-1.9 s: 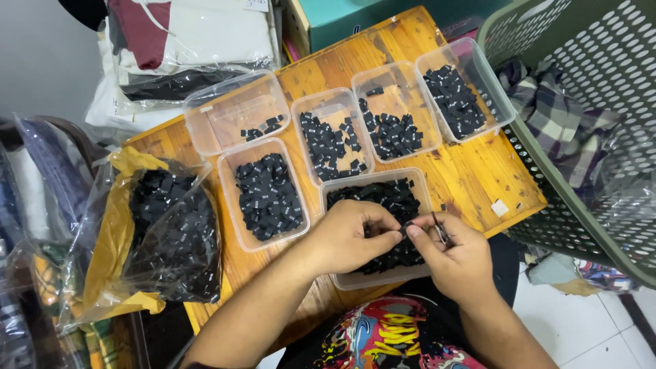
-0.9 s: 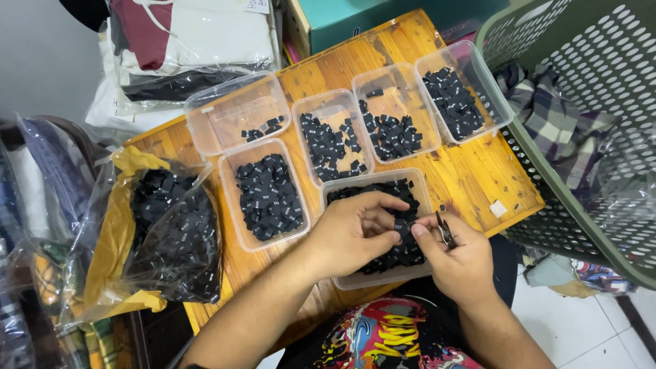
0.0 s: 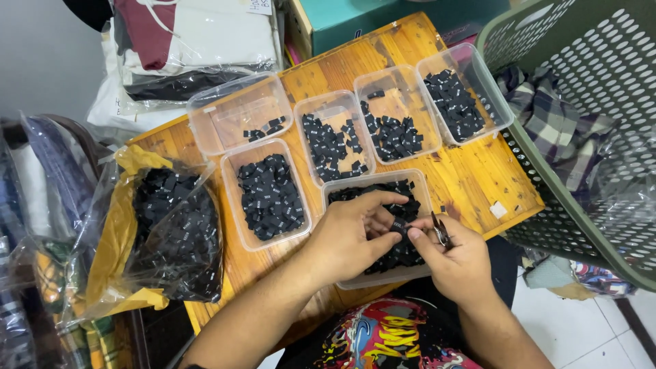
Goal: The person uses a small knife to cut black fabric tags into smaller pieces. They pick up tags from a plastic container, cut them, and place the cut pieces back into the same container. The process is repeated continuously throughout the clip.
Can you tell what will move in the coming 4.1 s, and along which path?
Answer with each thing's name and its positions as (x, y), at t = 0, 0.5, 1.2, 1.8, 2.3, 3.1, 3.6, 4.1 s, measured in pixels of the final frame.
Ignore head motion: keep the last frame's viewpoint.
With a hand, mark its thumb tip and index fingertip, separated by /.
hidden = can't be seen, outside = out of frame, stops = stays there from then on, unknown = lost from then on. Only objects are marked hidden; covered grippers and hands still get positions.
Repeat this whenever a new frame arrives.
small thread snips: (441, 232) (455, 230) (438, 248) (434, 252) (434, 248) (419, 257) (406, 257) (404, 260)
small bunch of black fabric tags: (400, 227) (405, 225) (393, 241) (389, 255) (391, 254) (387, 242) stops
left hand: (398, 238)/(406, 201) (379, 223)/(393, 217) (395, 244)/(392, 240) (390, 261)/(386, 257) (396, 259)/(393, 249) (377, 242)/(385, 239) (373, 241)/(378, 245) (375, 244)/(379, 247)
right hand: (414, 231)/(415, 231) (426, 226)/(425, 229) (407, 243)/(403, 242) (400, 252)/(396, 245) (397, 251)/(394, 249) (412, 260)/(398, 248) (398, 263)/(391, 254) (396, 262)/(387, 256)

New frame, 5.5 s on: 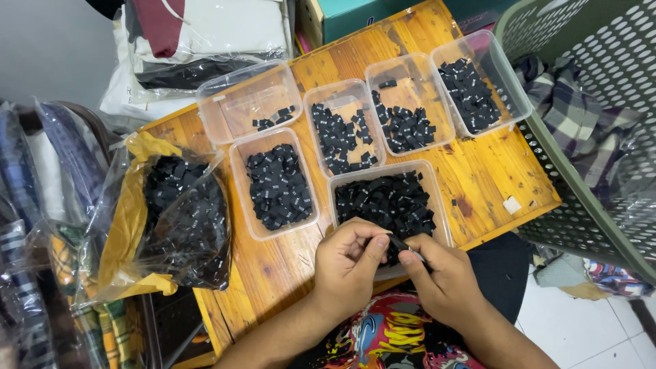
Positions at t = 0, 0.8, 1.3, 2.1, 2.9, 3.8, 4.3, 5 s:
small thread snips: (413, 253) (415, 253) (438, 231) (421, 241) (429, 226) (465, 209) stops
small bunch of black fabric tags: (393, 239) (395, 241) (386, 235) (338, 214) hidden (365, 211) (365, 213) (381, 223)
left hand: (384, 237)/(388, 240) (387, 240)/(391, 240) (397, 243)/(393, 223) (340, 211)/(337, 205) (364, 219)/(361, 211) (366, 216)/(359, 204) (366, 217)/(363, 197) (373, 222)/(380, 220)
right hand: (403, 254)/(398, 256) (407, 253)/(403, 254) (436, 241)/(421, 239) (424, 246)/(419, 235) (405, 234)/(414, 230) (436, 224)/(457, 219) (427, 231)/(420, 235) (417, 231)/(459, 233)

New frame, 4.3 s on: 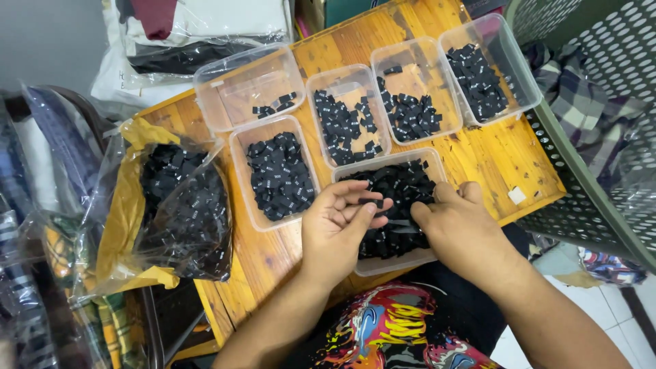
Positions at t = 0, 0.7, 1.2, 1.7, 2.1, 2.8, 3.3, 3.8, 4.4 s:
small thread snips: (475, 201) (478, 203) (464, 206) (455, 198) (447, 206) (435, 218) (456, 211) (440, 212) hidden
small bunch of black fabric tags: (371, 203) (388, 214) (398, 219) (386, 215) (371, 205) (369, 201) (389, 213) (393, 223) (380, 209)
left hand: (372, 207)/(370, 187) (380, 213)/(388, 210) (384, 218)/(394, 210) (388, 220)/(392, 203) (367, 209)/(374, 186) (364, 210)/(366, 180) (388, 224)/(388, 200) (391, 226)/(389, 215) (377, 215)/(371, 200)
right hand: (433, 221)/(426, 225) (425, 222)/(469, 224) (412, 221)/(456, 227) (409, 205)/(445, 211) (426, 233)/(431, 228) (426, 232)/(430, 225) (415, 224)/(453, 228) (406, 221)/(428, 225) (423, 216)/(434, 215)

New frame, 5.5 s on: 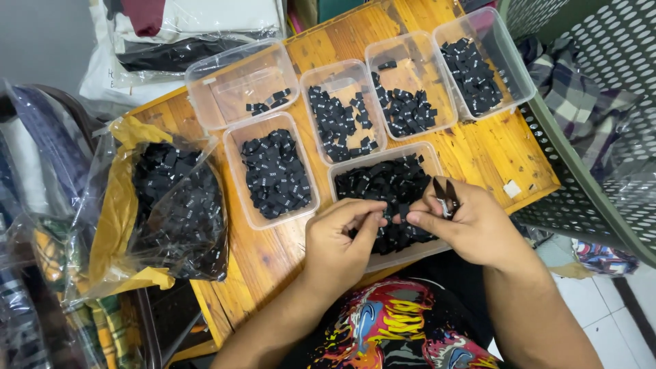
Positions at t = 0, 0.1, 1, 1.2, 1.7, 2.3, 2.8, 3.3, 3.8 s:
small thread snips: (447, 201) (445, 202) (430, 213) (435, 208) (442, 204) hidden hidden hidden (496, 170)
small bunch of black fabric tags: (394, 212) (395, 211) (392, 213) (389, 213) (362, 201) (339, 187) (325, 187) (322, 187) (335, 189)
left hand: (376, 212)/(385, 207) (378, 213)/(388, 205) (394, 223)/(393, 199) (390, 219)/(392, 205) (357, 199)/(352, 185) (329, 191)/(319, 183) (318, 190)/(305, 186) (315, 189)/(299, 185) (327, 192)/(315, 191)
right hand: (408, 216)/(435, 220) (405, 214)/(430, 220) (400, 220)/(424, 226) (399, 222)/(425, 225) (419, 210)/(420, 187) (393, 216)/(386, 197) (378, 206)/(367, 185) (386, 207)/(380, 187) (485, 169)/(496, 145)

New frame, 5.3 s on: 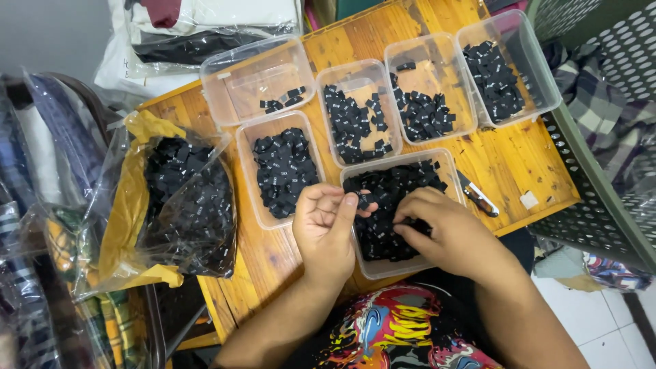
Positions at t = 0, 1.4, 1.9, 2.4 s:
small bunch of black fabric tags: (358, 196) (400, 218) (393, 204) (368, 196)
left hand: (350, 197)/(339, 195) (391, 219)/(397, 210) (380, 210)/(381, 199) (367, 200)/(367, 184)
right hand: (397, 228)/(392, 221) (406, 210)/(405, 215) (410, 206)/(404, 202) (387, 232)/(383, 230)

